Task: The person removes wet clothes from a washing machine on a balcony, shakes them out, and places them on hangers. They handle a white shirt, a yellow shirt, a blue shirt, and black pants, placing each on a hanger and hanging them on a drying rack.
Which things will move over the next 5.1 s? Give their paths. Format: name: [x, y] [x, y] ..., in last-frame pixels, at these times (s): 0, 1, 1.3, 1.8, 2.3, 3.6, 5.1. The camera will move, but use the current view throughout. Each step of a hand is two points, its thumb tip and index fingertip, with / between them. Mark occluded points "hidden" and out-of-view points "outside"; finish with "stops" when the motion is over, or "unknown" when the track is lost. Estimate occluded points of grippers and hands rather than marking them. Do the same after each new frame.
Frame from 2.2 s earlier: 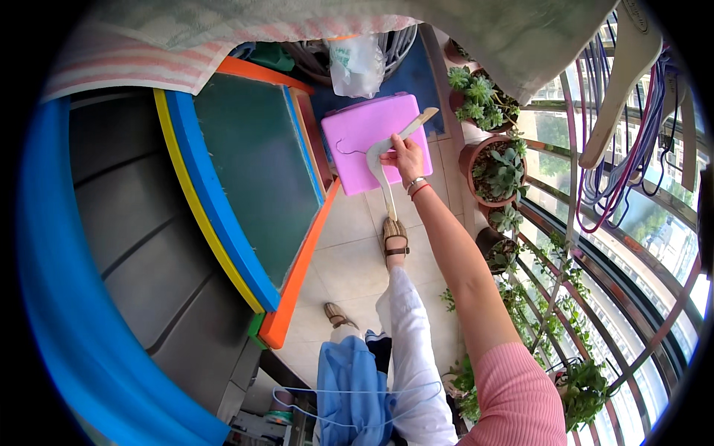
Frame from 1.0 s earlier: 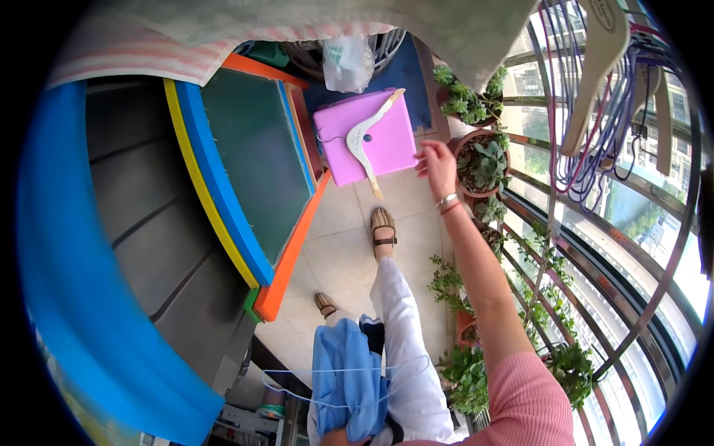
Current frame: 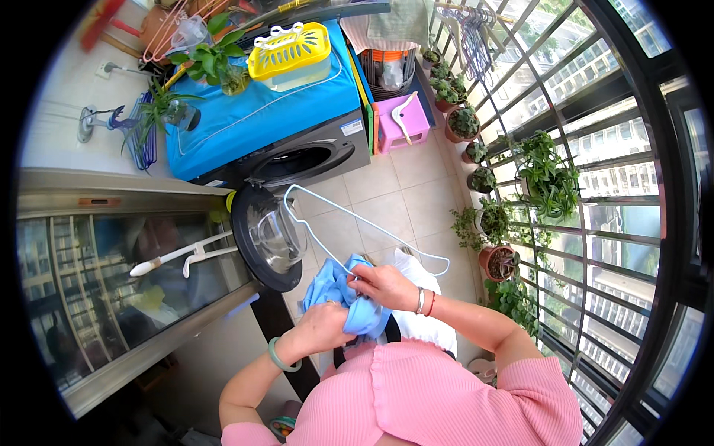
light blue wire hanger: [359, 236] [404, 247] [395, 248] [362, 284] [371, 260] [390, 233] [424, 172]
blue polo shirt: [348, 299] [405, 316] [398, 312] [410, 319] [401, 317] [395, 317] [407, 292]
left hand: [352, 336]/[349, 326] [372, 317]/[375, 298] [379, 330]/[373, 304] [348, 340]/[338, 322] [340, 336]/[328, 317] [315, 324]/[314, 290] [295, 312]/[275, 305]
right hand: [352, 287]/[354, 280] [431, 303]/[414, 291] [456, 295]/[452, 276] [462, 311]/[465, 289] [471, 300]/[470, 280] [517, 257]/[518, 244] [553, 211]/[539, 194]

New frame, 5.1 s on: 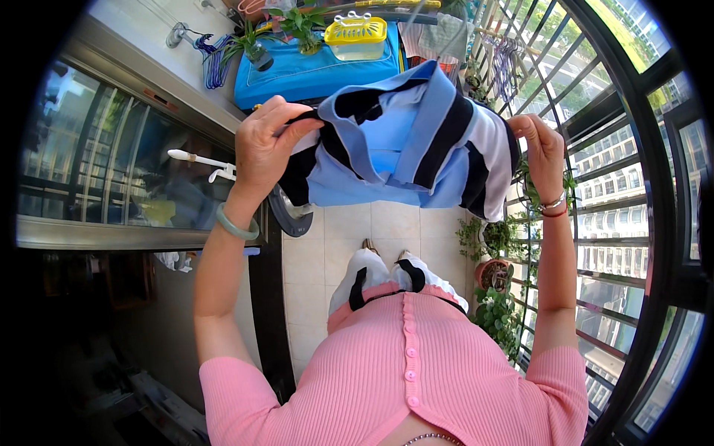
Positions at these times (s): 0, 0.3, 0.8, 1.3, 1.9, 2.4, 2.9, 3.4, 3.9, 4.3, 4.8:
light blue wire hanger: [415, 58] [347, 25] [362, 59] [344, 118] [398, 91] [423, 60] [401, 78] [302, 91] [269, 74] [252, 74] [180, 140]
blue polo shirt: [396, 145] [377, 127] [360, 158] [361, 170] [393, 163] [381, 149] [366, 155] [361, 154] [336, 149] [301, 166] [241, 229]
left hand: [319, 124]/[309, 114] [264, 119]/[257, 110] [249, 126]/[240, 116] [291, 116]/[295, 112] [309, 116]/[304, 87] [281, 109]/[281, 104] [263, 121]/[263, 115] [265, 143]/[259, 136] [221, 145]/[221, 142] [187, 164]/[198, 151] [157, 223]/[156, 213]
right hand: [514, 126]/[508, 126] [516, 140]/[510, 135] [490, 104]/[475, 87] [432, 145]/[434, 129] [464, 121]/[465, 115] [491, 97]/[488, 94] [464, 129]/[463, 118] [471, 116]/[471, 101] [492, 89]/[489, 76] [384, 60]/[392, 51] [256, 125]/[261, 102]

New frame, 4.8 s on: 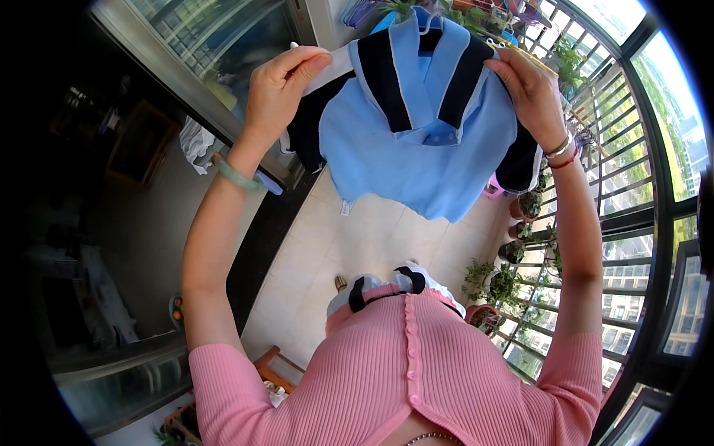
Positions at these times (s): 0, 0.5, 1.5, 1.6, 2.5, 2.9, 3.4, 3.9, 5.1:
light blue wire hanger: [430, 25] [310, 25] [110, 138] [109, 141] [108, 143] [110, 145] [116, 132] [152, 82] hidden
blue polo shirt: [411, 123] [319, 132] [193, 173] [187, 172] [164, 167] [164, 163] [155, 158] [174, 117] [222, 99]
left hand: [320, 62]/[319, 56] [160, 131]/[172, 129] [95, 187]/[94, 182] [95, 187]/[94, 182] [103, 167]/[102, 164] [106, 158]/[107, 155] [111, 140]/[113, 135] [143, 85]/[145, 81] [194, 75]/[203, 76]
right hand: [493, 67]/[498, 58] [387, 49]/[392, 41] [202, 119]/[202, 111] [188, 121]/[185, 111] [122, 147]/[122, 142] [120, 154]/[120, 149] [124, 142]/[125, 139] [154, 96]/[157, 94] [207, 81]/[213, 87]

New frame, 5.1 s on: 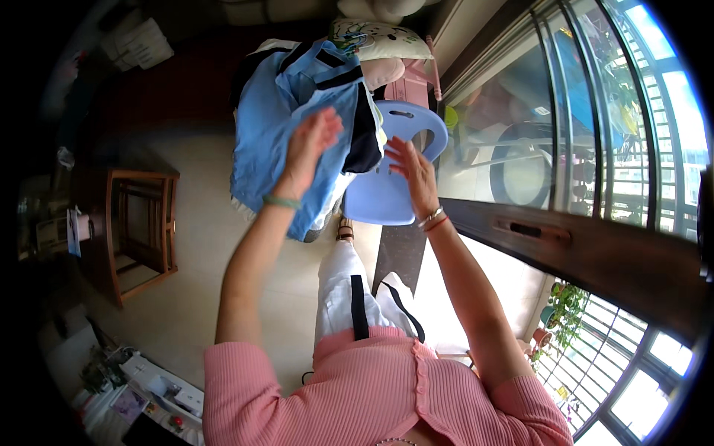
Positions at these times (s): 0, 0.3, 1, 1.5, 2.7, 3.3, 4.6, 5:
black garment with thin straps: hidden hidden hidden hidden [530, 134] [532, 199] [451, 399] [451, 399]
left hand: [319, 115]/[331, 112] [408, 257]/[424, 247] [530, 291]/[530, 296] [571, 226]/[567, 228] [532, 128]/[529, 128] [560, 181]/[552, 182] [508, 348]/[500, 350] [529, 293]/[523, 294]
right hand: [412, 143]/[393, 142] [477, 272]/[448, 254] [538, 308]/[534, 300] [566, 265]/[563, 259] [539, 207]/[535, 203] [550, 201]/[544, 200] [462, 399]/[452, 397] [521, 304]/[520, 299]

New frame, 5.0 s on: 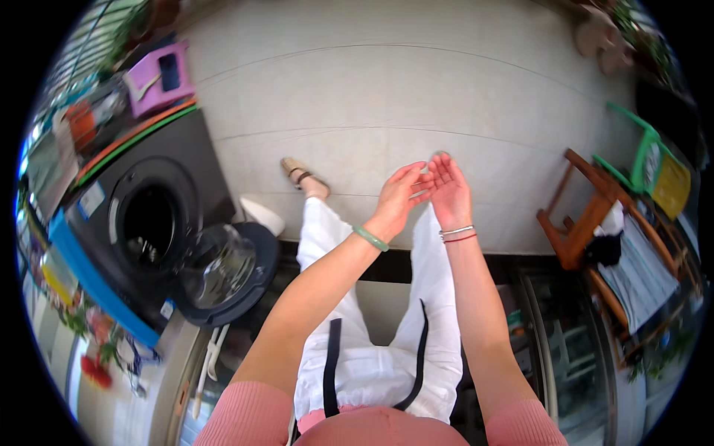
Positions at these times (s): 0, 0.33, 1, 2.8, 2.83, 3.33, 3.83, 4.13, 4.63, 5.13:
black pants: hidden hidden hidden [141, 264] [136, 272] [111, 423] hidden hidden hidden hidden
left hand: [417, 167]/[424, 166] [209, 182]/[216, 177] [158, 232]/[169, 234] [179, 322]/[179, 303] [176, 327]/[175, 308] [162, 405]/[153, 379] outside unknown
right hand: [457, 164]/[444, 158] [236, 163]/[229, 167] [204, 196]/[203, 202] [113, 225]/[125, 226] [108, 236]/[120, 234] unknown

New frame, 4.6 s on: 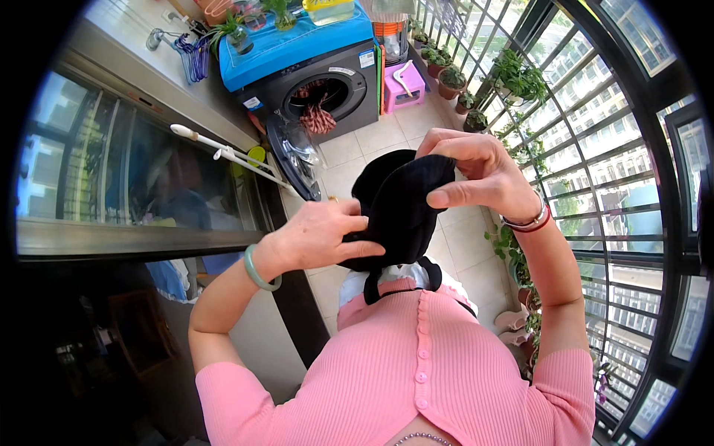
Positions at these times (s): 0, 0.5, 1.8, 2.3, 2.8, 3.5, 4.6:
black pants: [396, 206] [437, 200] [416, 96] [421, 163] [420, 167] [384, 87] [422, 47]
left hand: [378, 248]/[353, 230] [345, 194]/[331, 174] [321, 108]/[305, 102] [334, 193]/[327, 187] [324, 153]/[310, 151] [328, 117]/[329, 101] [433, 48]/[433, 49]
right hand: [438, 202]/[430, 180] [537, 171]/[547, 165] [507, 111]/[518, 99] [482, 187]/[488, 181] [482, 149]/[489, 141] [422, 68]/[424, 50] [440, 11]/[438, 15]

